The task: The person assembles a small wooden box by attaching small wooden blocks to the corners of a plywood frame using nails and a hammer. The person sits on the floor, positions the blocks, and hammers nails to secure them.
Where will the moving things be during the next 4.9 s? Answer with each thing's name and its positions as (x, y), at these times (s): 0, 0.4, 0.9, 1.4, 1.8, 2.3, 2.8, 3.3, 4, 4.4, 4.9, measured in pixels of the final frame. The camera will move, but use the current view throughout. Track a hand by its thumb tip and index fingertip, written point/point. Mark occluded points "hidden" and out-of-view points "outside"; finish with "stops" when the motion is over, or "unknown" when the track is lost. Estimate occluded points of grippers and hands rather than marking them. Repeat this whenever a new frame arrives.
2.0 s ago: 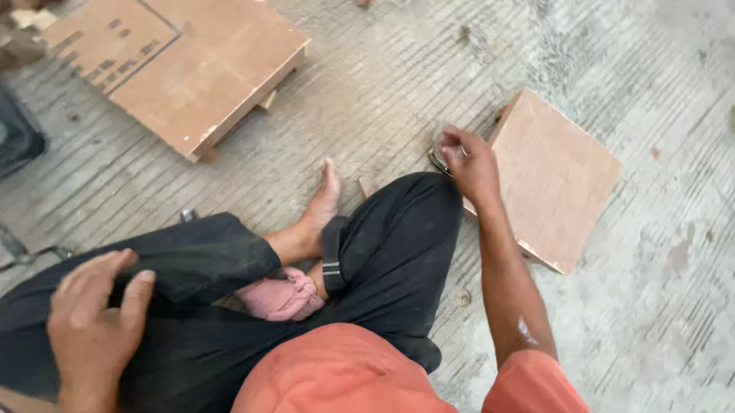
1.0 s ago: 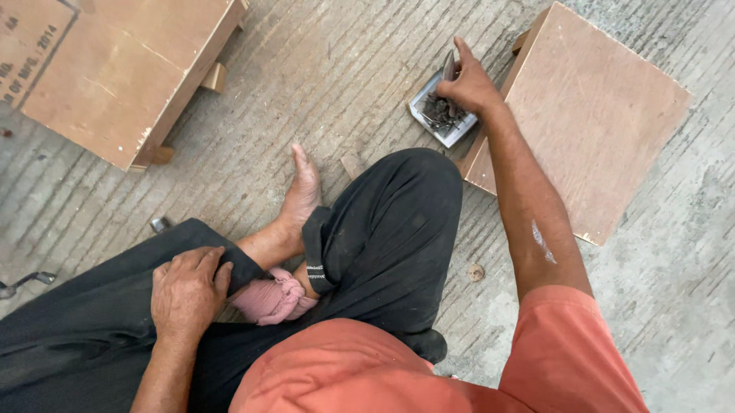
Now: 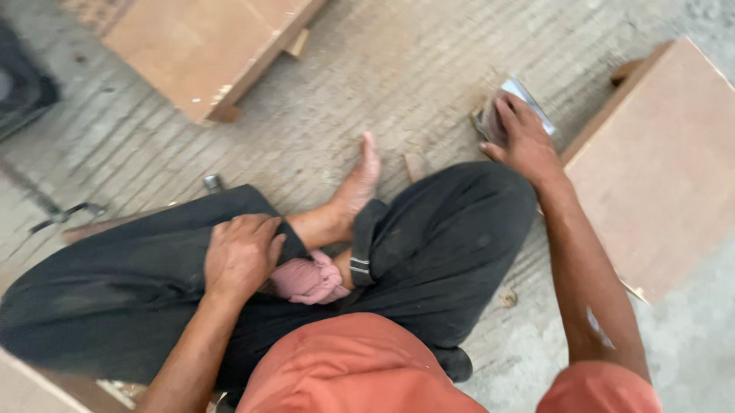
plywood box frame with corner block: (195, 40) (195, 40) (195, 40) outside (241, 7) (371, 121) (334, 104) (312, 83) (323, 53) (365, 71) (496, 192)
wooden stick: (415, 168) (415, 168) (415, 168) (415, 168) (406, 170) (394, 172) (383, 175) (377, 165) (409, 128) (388, 174) (339, 186)
left hand: (282, 238)/(277, 219) (283, 237)/(277, 217) (159, 77)/(168, 89) (158, 8)/outside (172, 57)/(197, 14) (230, 115)/(277, 91) (178, 113)/(241, 80) (210, 129)/(260, 95) (269, 119)/(264, 88) (279, 106)/(281, 67) (280, 176)/(293, 125)
right hand: (485, 147)/(501, 99) (534, 133)/(546, 99) (428, 127)/(426, 92) (398, 146)/(398, 119) (401, 171)/(414, 153) (402, 155)/(407, 147) (376, 142)/(394, 108) (376, 135)/(387, 109) (412, 60)/outside (399, 139)/(428, 86) (352, 120)/(361, 73)

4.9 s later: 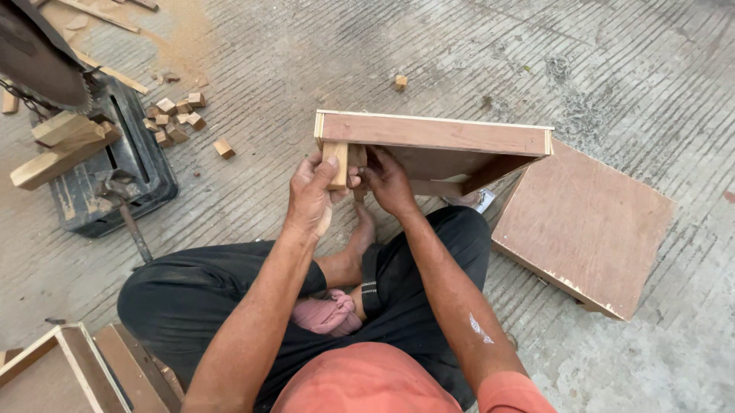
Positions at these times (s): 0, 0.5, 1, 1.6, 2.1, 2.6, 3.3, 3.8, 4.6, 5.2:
plywood box frame with corner block: (431, 149) (422, 165) (366, 154) (319, 142) (395, 139) (423, 160) (402, 163) (363, 160) (337, 161) (352, 147)
wooden stick: (358, 172) (351, 185) (322, 170) (292, 170) (327, 157) hidden hidden hidden (264, 172) (294, 133)
steel nail: hidden hidden hidden (472, 192) (559, 155) (393, 106) (312, 111) (252, 111) (230, 81) (246, 66)
left hand: (331, 158)/(335, 149) (320, 157)/(297, 142) (256, 145)/(263, 129) (205, 158)/(230, 152) (281, 140)/(284, 125) (335, 152)/(337, 133) (331, 143)/(328, 130) (263, 152)/(286, 129) (227, 144)/(253, 126) (310, 136)/(294, 132)
right hand: (362, 168)/(366, 143) (349, 170)/(353, 148) (392, 250)/(391, 235) (477, 199)/(472, 192) (558, 146)/(554, 149) (403, 110)/(398, 111) (316, 111)/(314, 106) (255, 107)/(272, 108) (227, 77)/(246, 78) (248, 63)/(266, 68)

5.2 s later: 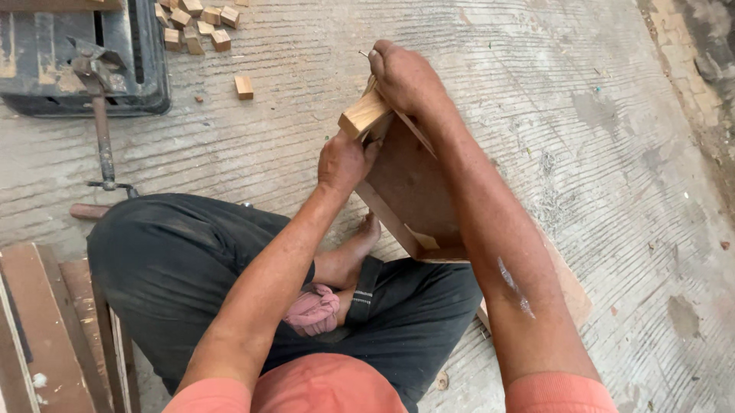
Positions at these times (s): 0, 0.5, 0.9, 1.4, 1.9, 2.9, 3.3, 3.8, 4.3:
wooden stick: (374, 138) (353, 166) stops
steel nail: (365, 54) (361, 56) (372, 51) (396, 40) (375, 46) (383, 77) (382, 80) (389, 81) (390, 88)
left hand: (378, 144)/(362, 132) (343, 94)/(340, 87) (372, 98)/(365, 90) (370, 100)/(370, 85) (368, 93)/(366, 63) (382, 84)/(376, 72) (384, 85)/(380, 76) (388, 84)/(384, 76) (391, 82)/(384, 80)
right hand: (373, 55)/(379, 64) (369, 56)/(375, 66) (383, 52)/(379, 68) (399, 48)/(392, 54) (380, 51)/(376, 60) (378, 79)/(381, 75) (379, 79)/(376, 81) (381, 90)/(380, 83) (385, 91)/(384, 87)

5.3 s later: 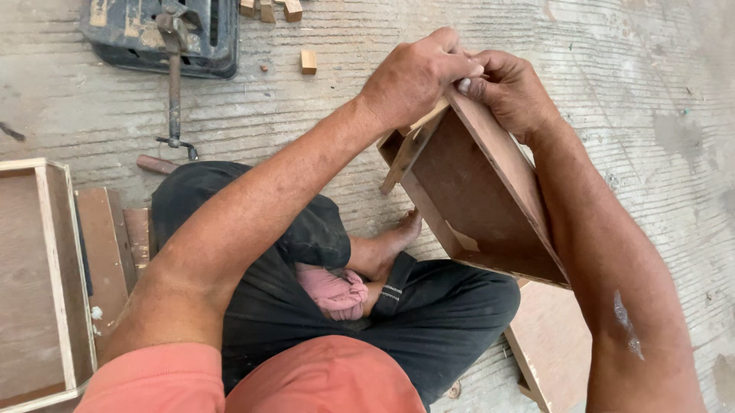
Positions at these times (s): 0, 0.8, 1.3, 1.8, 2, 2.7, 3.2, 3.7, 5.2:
hammer with wooden handle: (158, 166) (158, 166) (158, 166) (157, 202) (219, 184) (473, 58) (477, 35) (456, 79) (511, 152)
steel nail: hidden hidden hidden (473, 81) (487, 90) (505, 95) (512, 99) (508, 98) (537, 111)
left hand: (466, 75)/(473, 71) (195, 136)/(183, 114) (219, 213)/(221, 199) (243, 210)/(237, 194) (242, 196)/(232, 191) (362, 77)/(377, 12) (387, 60)/outside (352, 100)/(361, 37) (389, 149)/(408, 75)
right hand: (464, 80)/(460, 77) (488, 74)/(482, 79) unknown

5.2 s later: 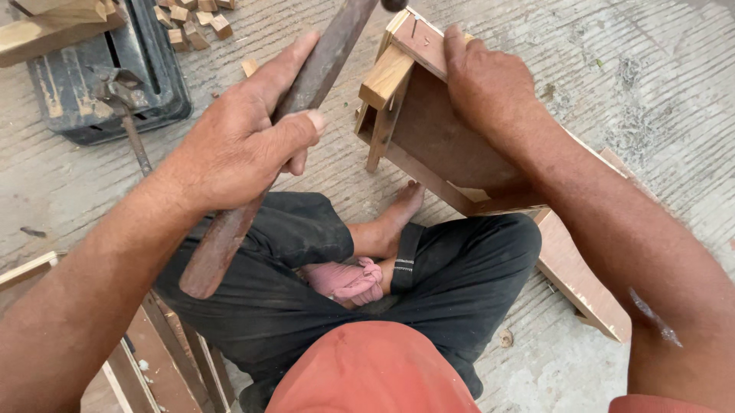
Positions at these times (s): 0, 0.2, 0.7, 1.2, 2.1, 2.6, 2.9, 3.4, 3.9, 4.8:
plywood box frame with corner block: (448, 132) (451, 133) (453, 132) (458, 130) (470, 127) (471, 127) (470, 128) (466, 130) (468, 126) (472, 135)
hammer with wooden handle: (299, 103) (324, 110) (314, 68) (190, 90) (119, 138) (94, 150) (313, 112) (296, 122) (295, 119) (273, 140)
left hand: (308, 129)/(306, 44) (328, 124)/(331, 48) (328, 70)/(328, 25) (318, 95)/(300, 1) (280, 103)/outside (220, 138)/outside (325, 126)/(319, 60) (306, 135)/(301, 69) (305, 130)/(301, 50) (284, 149)/(266, 108)
right hand: (466, 71)/(461, 27) (464, 71)/(461, 32) (467, 75)/(462, 35) (469, 79)/(461, 31) (458, 77)/(447, 33) (451, 82)/(439, 31) (441, 87)/(433, 48) (435, 89)/(423, 45) (434, 79)/(421, 36) (452, 98)/(441, 51)

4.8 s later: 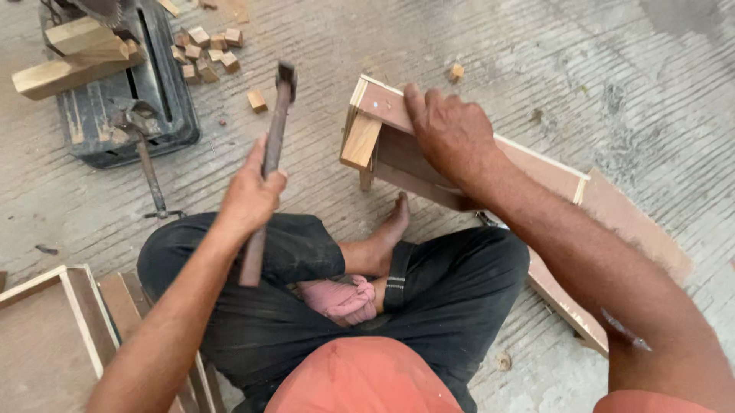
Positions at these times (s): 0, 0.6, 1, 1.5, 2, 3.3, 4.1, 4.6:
plywood box frame with corner block: (450, 161) (444, 160) (438, 167) (434, 160) (388, 98) (355, 95) (381, 101) (396, 144)
hammer with wooden handle: (269, 166) (339, 217) stops
steel nail: (374, 104) (411, 114) (424, 119) hidden hidden hidden hidden hidden
left hand: (278, 174)/(263, 137) (380, 158)/(362, 99) (376, 163)/(356, 135) (397, 154)/(385, 130) (417, 157)/(408, 125) (398, 128)/(404, 105) (443, 163)/(455, 113) (398, 164)/(399, 130)
right hand: (431, 128)/(418, 87) (458, 137)/(450, 98) (442, 159)/(457, 98) (428, 128)/(441, 65) (443, 116)/(491, 78) (412, 168)/(446, 140) (405, 170)/(457, 129) (460, 199)/(461, 176)

